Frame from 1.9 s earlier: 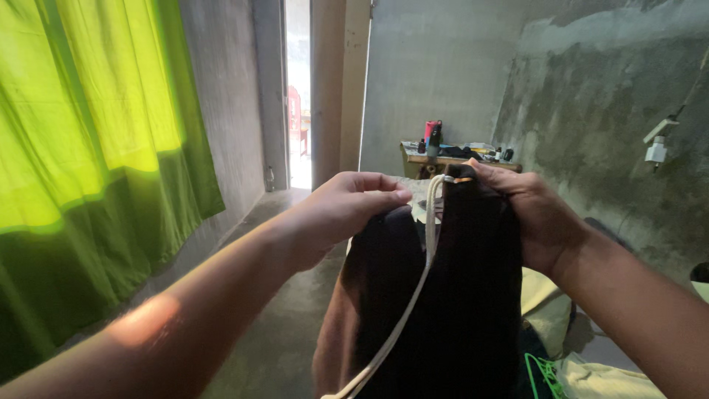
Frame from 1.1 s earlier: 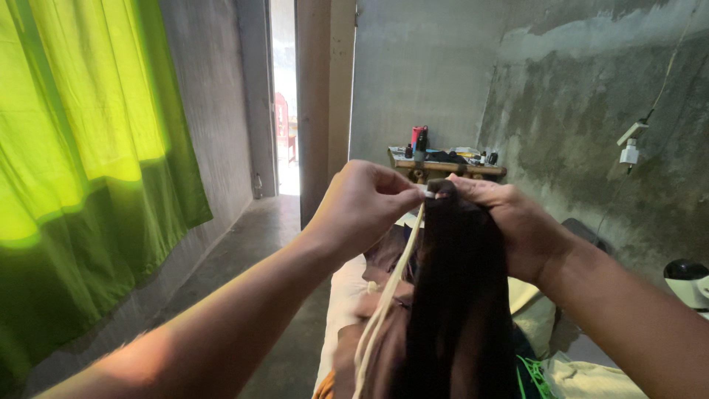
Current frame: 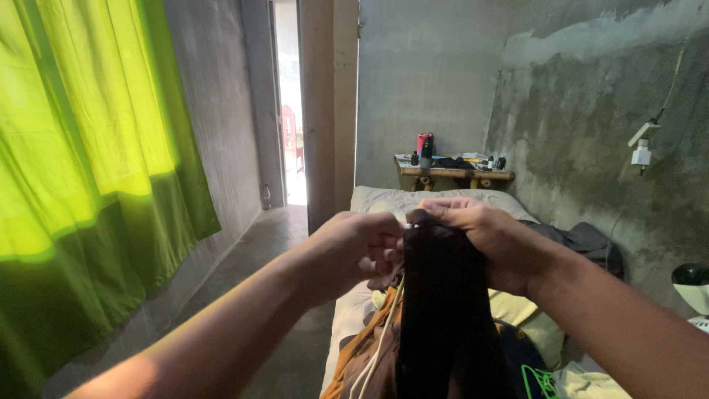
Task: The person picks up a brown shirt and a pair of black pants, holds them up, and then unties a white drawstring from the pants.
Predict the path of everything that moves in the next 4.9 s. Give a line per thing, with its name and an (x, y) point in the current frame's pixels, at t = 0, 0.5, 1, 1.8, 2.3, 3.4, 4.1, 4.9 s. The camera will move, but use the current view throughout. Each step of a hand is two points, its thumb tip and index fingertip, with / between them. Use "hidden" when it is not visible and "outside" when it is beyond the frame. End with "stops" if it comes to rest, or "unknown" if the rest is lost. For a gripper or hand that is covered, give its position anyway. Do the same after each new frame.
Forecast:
dark brown-black pants: (438, 316) (440, 319) (424, 340) (419, 354) (423, 355) (423, 359) (427, 360) outside
white drawstring: (388, 316) (395, 311) (393, 330) (397, 343) (399, 335) (394, 344) (397, 351) (388, 385)
left hand: (401, 230)/(399, 244) (402, 230)/(400, 248) (405, 262)/(395, 269) (405, 291)/(395, 296) (415, 273)/(418, 278) (398, 307)/(393, 313) (403, 306)/(401, 317) (406, 317)/(405, 323)
right hand: (424, 206)/(407, 227) (428, 209)/(413, 229) (418, 249)/(414, 246) (419, 293)/(408, 286) (418, 287)/(427, 275) (403, 303)/(407, 298) (407, 313)/(408, 307) (409, 326)/(407, 320)

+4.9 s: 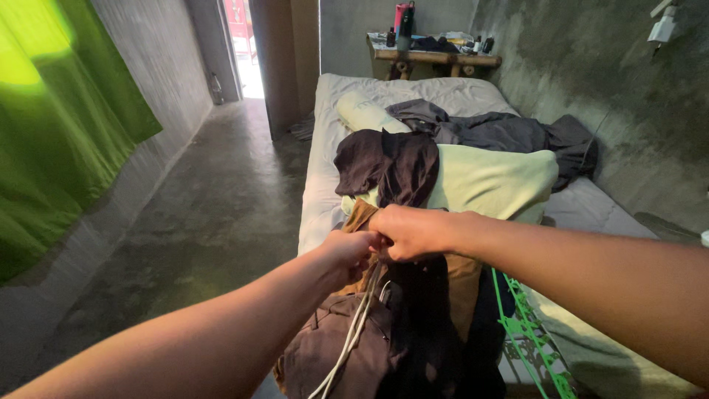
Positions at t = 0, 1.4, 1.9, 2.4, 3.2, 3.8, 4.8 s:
dark brown-black pants: (393, 332) (409, 321) (411, 318) (413, 321) (418, 317) (413, 322) (435, 305)
white drawstring: (360, 316) (365, 300) (369, 300) (374, 300) (478, 193) (499, 183) (395, 150)
left hand: (381, 241)/(380, 247) (410, 233)/(404, 245) (411, 243)/(404, 253) (419, 233)/(413, 247) (413, 252)/(406, 263) (396, 275)/(391, 289) (295, 38)/(307, 41)
right hand: (385, 253)/(382, 246) (421, 241)/(422, 233) (440, 239)/(442, 244) (437, 237)/(435, 236) (518, 95)/(513, 127) (613, 3)/(658, 28) (455, 249)/(460, 249)

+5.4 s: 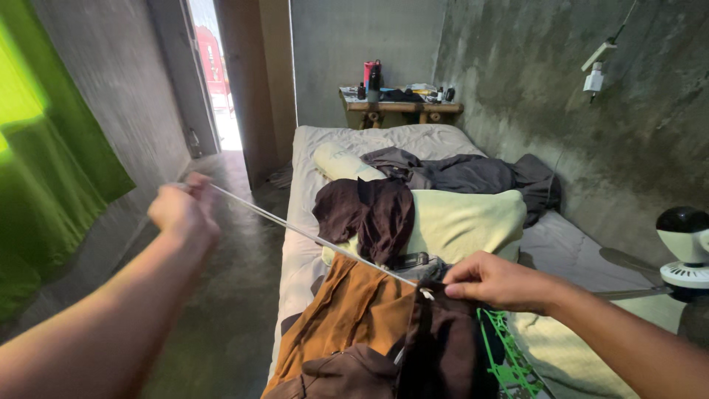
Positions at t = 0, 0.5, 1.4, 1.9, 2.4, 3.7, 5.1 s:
dark brown-black pants: (421, 357) (413, 359) (412, 362) (428, 359) (456, 324) (403, 325) (403, 325)
white drawstring: (305, 234) (405, 299) (411, 292) (366, 344) (305, 250) (394, 273) (384, 261)
left hand: (187, 191)/(196, 186) (408, 308)/(411, 299) (401, 300)/(398, 314) (377, 309)/(381, 319) (322, 189)/(328, 193) (385, 148)/(395, 166) (395, 108)/(408, 131)
right hand: (447, 297)/(445, 300) (427, 295)/(429, 305) (418, 293)/(418, 308) (436, 288)/(434, 301) (513, 187)/(512, 191) (402, 151)/(386, 178) (423, 123)/(411, 149)

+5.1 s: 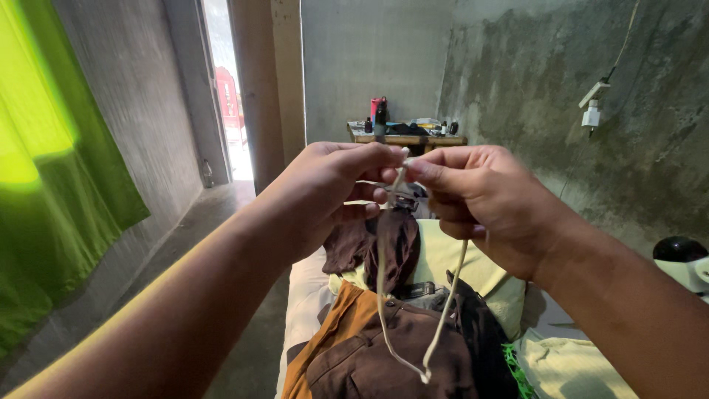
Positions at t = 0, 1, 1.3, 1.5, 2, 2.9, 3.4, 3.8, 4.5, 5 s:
white drawstring: (383, 283) (402, 286) (417, 288) (412, 289) (427, 300) (482, 312) (521, 300) (534, 308) (563, 271) (622, 253)
left hand: (392, 147)/(404, 167) (397, 155)/(393, 158) (407, 167)/(407, 167) (408, 174)/(409, 176) (421, 199)/(417, 204) (454, 192)/(436, 198) (510, 177)/(472, 206) (528, 168)/(505, 183) (580, 128)/(541, 153) (641, 34)/(580, 46)
right hand: (417, 160)/(407, 182) (424, 163)/(420, 185) (425, 170)/(427, 192) (425, 176)/(444, 193) (433, 197)/(442, 215) (465, 190)/(473, 212) (504, 176)/(501, 200) (523, 183)/(522, 214) (582, 122)/(567, 155) (661, 43)/(652, 78)

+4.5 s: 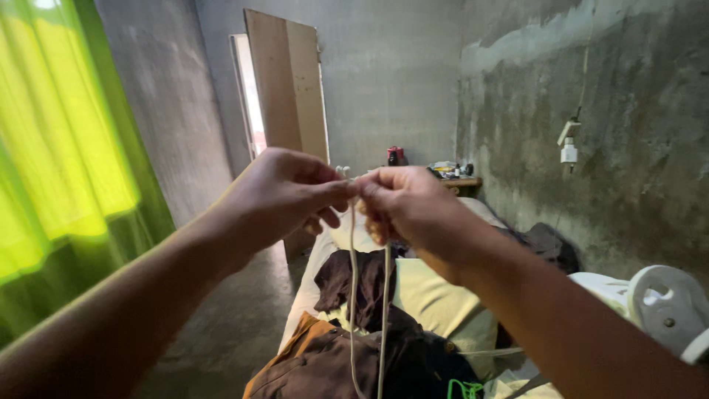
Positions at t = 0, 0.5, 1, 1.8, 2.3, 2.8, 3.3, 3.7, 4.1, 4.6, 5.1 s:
white drawstring: (353, 283) (359, 266) (345, 274) (334, 276) (332, 275) (329, 280) (321, 293) (341, 300) (333, 305) (349, 314) (340, 301)
left hand: (350, 187)/(345, 202) (327, 141)/(330, 142) (322, 155)/(326, 155) (303, 158)/(311, 147) (312, 139)/(319, 152) (306, 142)/(312, 174) (323, 164)/(317, 208) (326, 183)/(325, 227) (325, 187)/(326, 225) (334, 204)/(336, 237) (333, 204)/(332, 204)
right hand: (361, 182)/(356, 204) (356, 141)/(353, 160) (344, 146)/(340, 170) (331, 157)/(326, 170) (330, 146)/(340, 164) (331, 161)/(334, 155) (335, 187)/(334, 188) (336, 209)/(337, 209) (342, 210)/(342, 210) (346, 235)/(350, 235) (349, 208)/(353, 204)

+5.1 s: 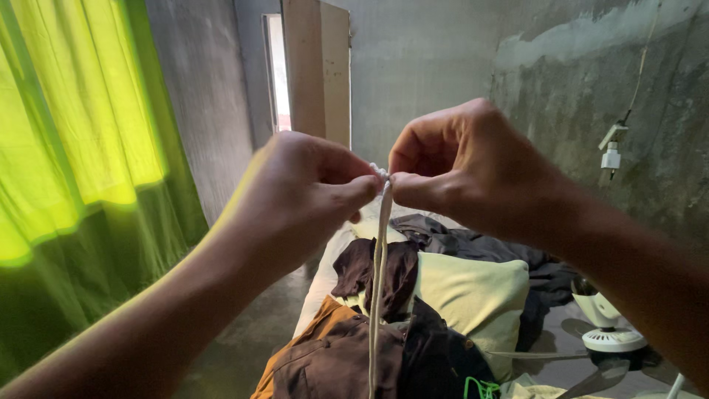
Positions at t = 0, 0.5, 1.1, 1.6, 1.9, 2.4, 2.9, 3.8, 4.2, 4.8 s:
white drawstring: (377, 283) (379, 295) (379, 311) (378, 304) (372, 299) (391, 288) (380, 286) (388, 290) (389, 294) (377, 304)
left hand: (378, 185)/(375, 186) (373, 197)/(369, 205) (387, 221)/(375, 246) (380, 196)/(376, 228) (367, 194)/(371, 225) (370, 182)/(378, 198) (378, 182)/(378, 205) (389, 176)/(385, 193) (395, 182)/(389, 204) (384, 203)/(373, 224)
right hand: (394, 191)/(396, 188) (384, 216)/(383, 212) (388, 237)/(388, 234) (377, 214)/(376, 210) (379, 209)/(380, 210) (396, 195)/(391, 198) (392, 194)/(391, 194) (388, 192)/(396, 189) (384, 200)/(388, 191) (379, 223)/(386, 214)

